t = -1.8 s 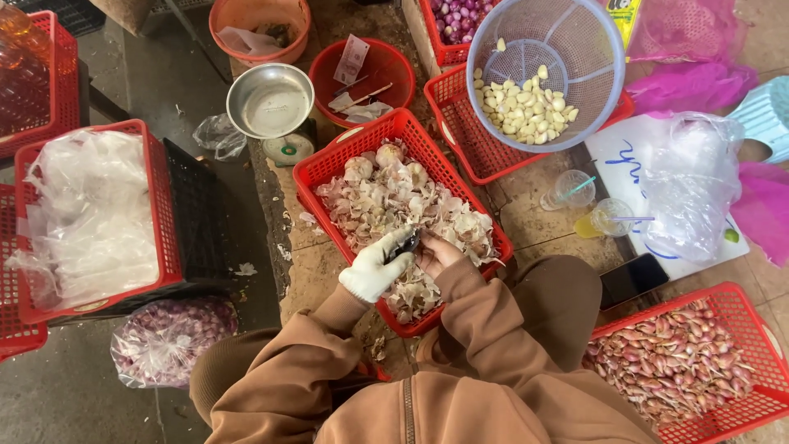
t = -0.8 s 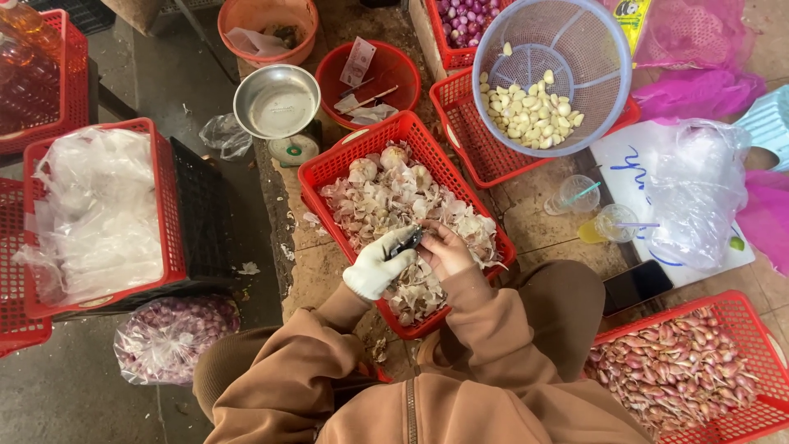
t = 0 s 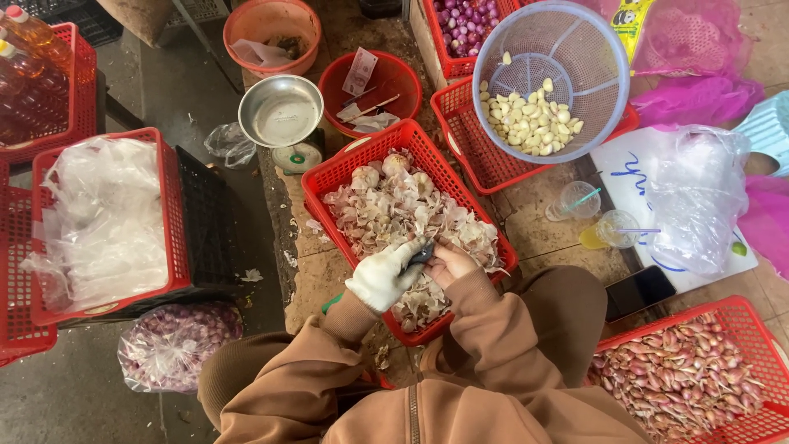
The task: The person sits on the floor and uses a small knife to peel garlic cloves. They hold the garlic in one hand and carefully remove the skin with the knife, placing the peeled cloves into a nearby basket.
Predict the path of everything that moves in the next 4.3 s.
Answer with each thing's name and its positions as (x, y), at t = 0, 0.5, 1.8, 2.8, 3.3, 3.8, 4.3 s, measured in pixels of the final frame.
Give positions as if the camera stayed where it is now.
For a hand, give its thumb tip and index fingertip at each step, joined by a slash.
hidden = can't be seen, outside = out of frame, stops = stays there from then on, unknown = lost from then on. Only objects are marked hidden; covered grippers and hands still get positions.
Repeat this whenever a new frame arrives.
small green-handled knife: (412, 260) (376, 249) (402, 256) (412, 268) (416, 268) (385, 281) (374, 275)
garlic clove: (432, 252) (419, 253) (424, 249) (433, 248) (434, 245) (429, 247) (481, 168)
left hand: (417, 271)/(424, 241) (396, 238)/(388, 216) (417, 264)/(416, 230) (430, 287)/(430, 243) (420, 280)/(428, 246) (415, 257)/(407, 217) (389, 248)/(387, 224)
right hand: (430, 242)/(429, 234) (425, 256)/(414, 236) (429, 243)/(422, 235) (435, 238)/(427, 229) (434, 239)/(430, 233) (430, 246)/(426, 225) (498, 176)/(490, 174)

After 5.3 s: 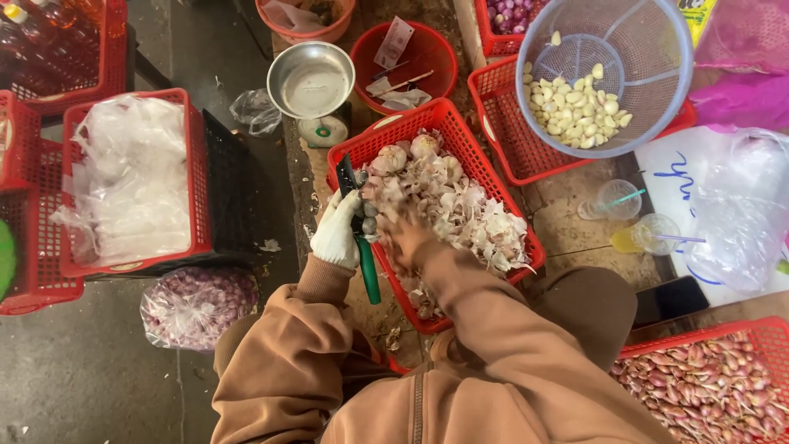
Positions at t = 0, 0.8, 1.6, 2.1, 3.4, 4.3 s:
small green-handled knife: (359, 229) (364, 228) (369, 231) (407, 254) (434, 231) (428, 229)
garlic clove: hidden hidden (433, 207) (447, 203) (456, 227) (451, 224)
left hand: (355, 191)/(354, 194) (366, 192)/(367, 190) (373, 202)/(374, 200) (428, 224)/(426, 196) (445, 243)/(446, 209) (443, 232)/(442, 213)
right hand: (398, 256)/(390, 231) (406, 255)/(401, 239) (412, 218)/(426, 198) (442, 201)/(443, 186) (453, 222)/(458, 218) (451, 219)/(453, 216)

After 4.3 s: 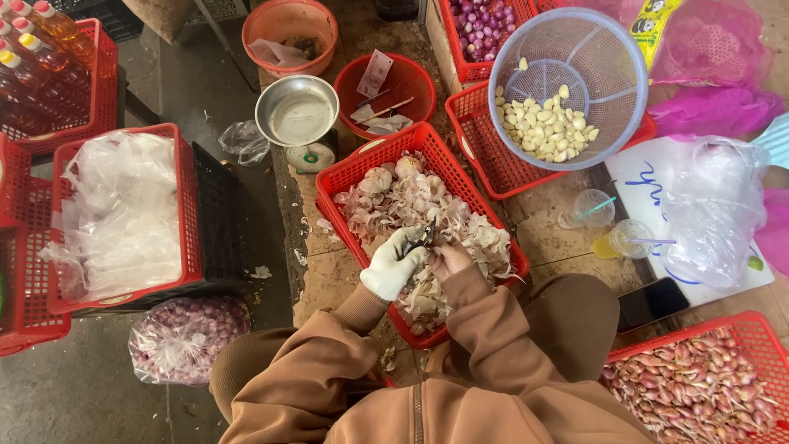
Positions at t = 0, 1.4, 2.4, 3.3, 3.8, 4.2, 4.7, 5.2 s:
small green-handled knife: (411, 247) (412, 250) (402, 266) (413, 256) (380, 275) (388, 273) (382, 271) (402, 283)
garlic clove: (434, 242) (438, 228) (430, 233) (436, 241) (498, 137) hidden hidden hidden
left hand: (425, 249)/(423, 230) (422, 258)/(418, 228) (416, 250)/(413, 226) (428, 267)/(423, 230) (394, 239)/(377, 219) (409, 243)/(396, 207) (395, 239)/(383, 211) (414, 250)/(414, 225)
right hand: (434, 237)/(435, 234) (435, 237)/(438, 205) (432, 239)/(435, 224) (437, 234)/(442, 239) (512, 174)/(504, 167) (438, 221)/(437, 207) (434, 224)/(432, 210) (435, 227)/(434, 219)

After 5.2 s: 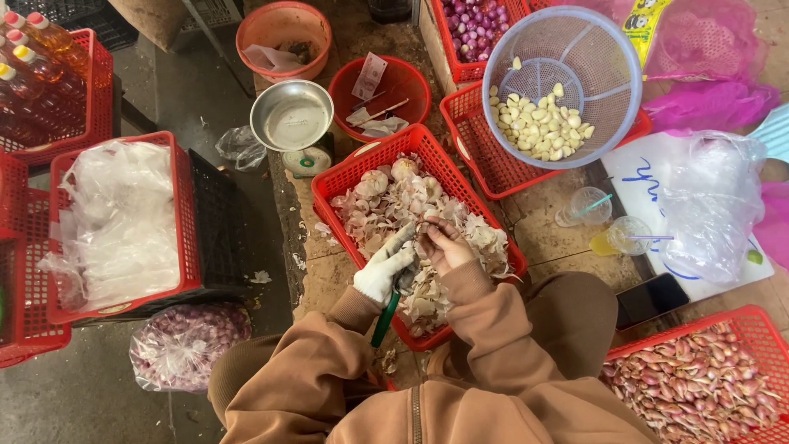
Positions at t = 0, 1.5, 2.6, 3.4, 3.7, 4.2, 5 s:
small green-handled knife: (399, 284) (398, 275) (391, 280) (411, 253) stops
garlic clove: (424, 229) (424, 236) (430, 225) (432, 237) (432, 236) (435, 241) (430, 236)
left hand: (411, 250)/(411, 225) (412, 247)/(412, 238) (401, 240)/(398, 227) (419, 266)/(415, 228) (416, 263)/(418, 229) (421, 273)/(418, 228) (416, 267)/(413, 229)

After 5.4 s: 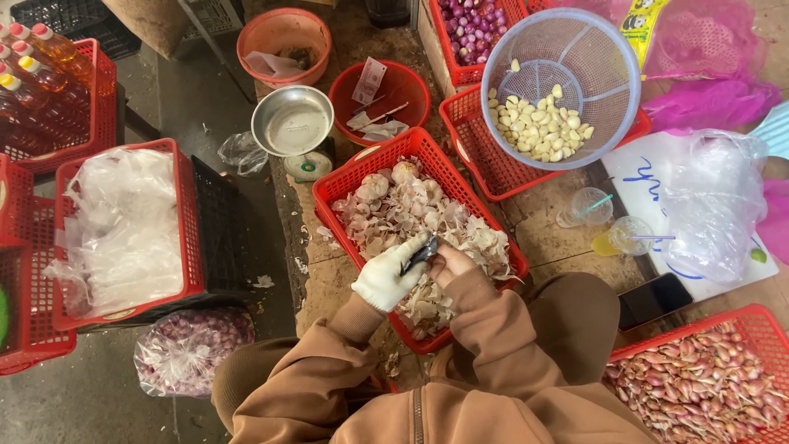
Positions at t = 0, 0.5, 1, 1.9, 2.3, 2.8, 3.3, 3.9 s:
small green-handled knife: (415, 258) (387, 278) (378, 273) (366, 269) (372, 270) (367, 266) (371, 275) (395, 289)
garlic clove: (438, 244) (422, 239) (537, 67) hidden hidden hidden hidden hidden
left hand: (420, 269)/(426, 236) (409, 253)/(401, 224) (393, 241)/(385, 215) (372, 230)/(365, 206) (379, 233)/(374, 209) (373, 230)/(367, 209) (375, 249)/(367, 218) (419, 262)/(411, 228)
right hand: (432, 243)/(433, 240) (430, 239)/(425, 227) (446, 227)/(454, 191) (431, 219)/(430, 221) (411, 289)/(404, 258) (391, 208)/(403, 187) (436, 253)/(432, 246) (432, 250)/(434, 232)

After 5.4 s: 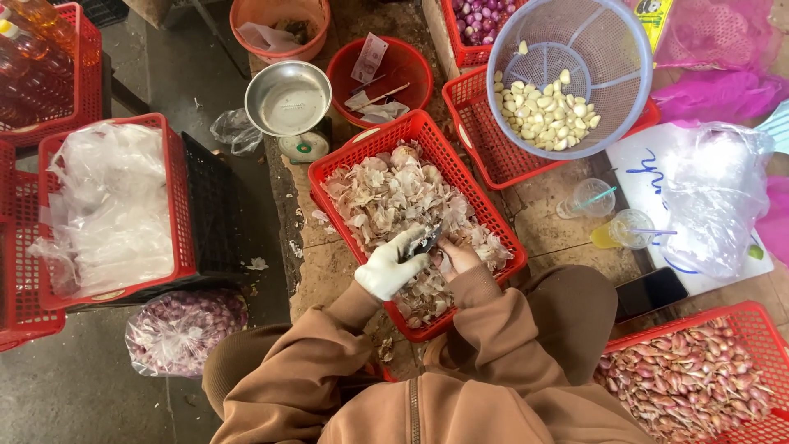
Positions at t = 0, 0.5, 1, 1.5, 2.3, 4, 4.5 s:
small green-handled knife: (417, 247) (396, 268) (386, 266) (423, 250) (391, 274) (393, 289) (397, 282)
garlic clove: (439, 243) (424, 225) (422, 246) (444, 244) (427, 238) hidden hidden
garlic clove: hidden hidden hidden hidden hidden (440, 234) (425, 231)
left hand: (422, 265)/(418, 229) (410, 241)/(411, 228) (394, 223)/(400, 217) (428, 264)/(428, 232) (409, 240)/(408, 228) (423, 249)/(417, 221) (420, 250)/(413, 223)
right hand: (437, 233)/(439, 237) (433, 227)/(426, 214) (426, 243)/(417, 227) (437, 235)/(431, 232) (432, 237)/(428, 226) (443, 221)/(436, 228) (433, 239)/(442, 238)

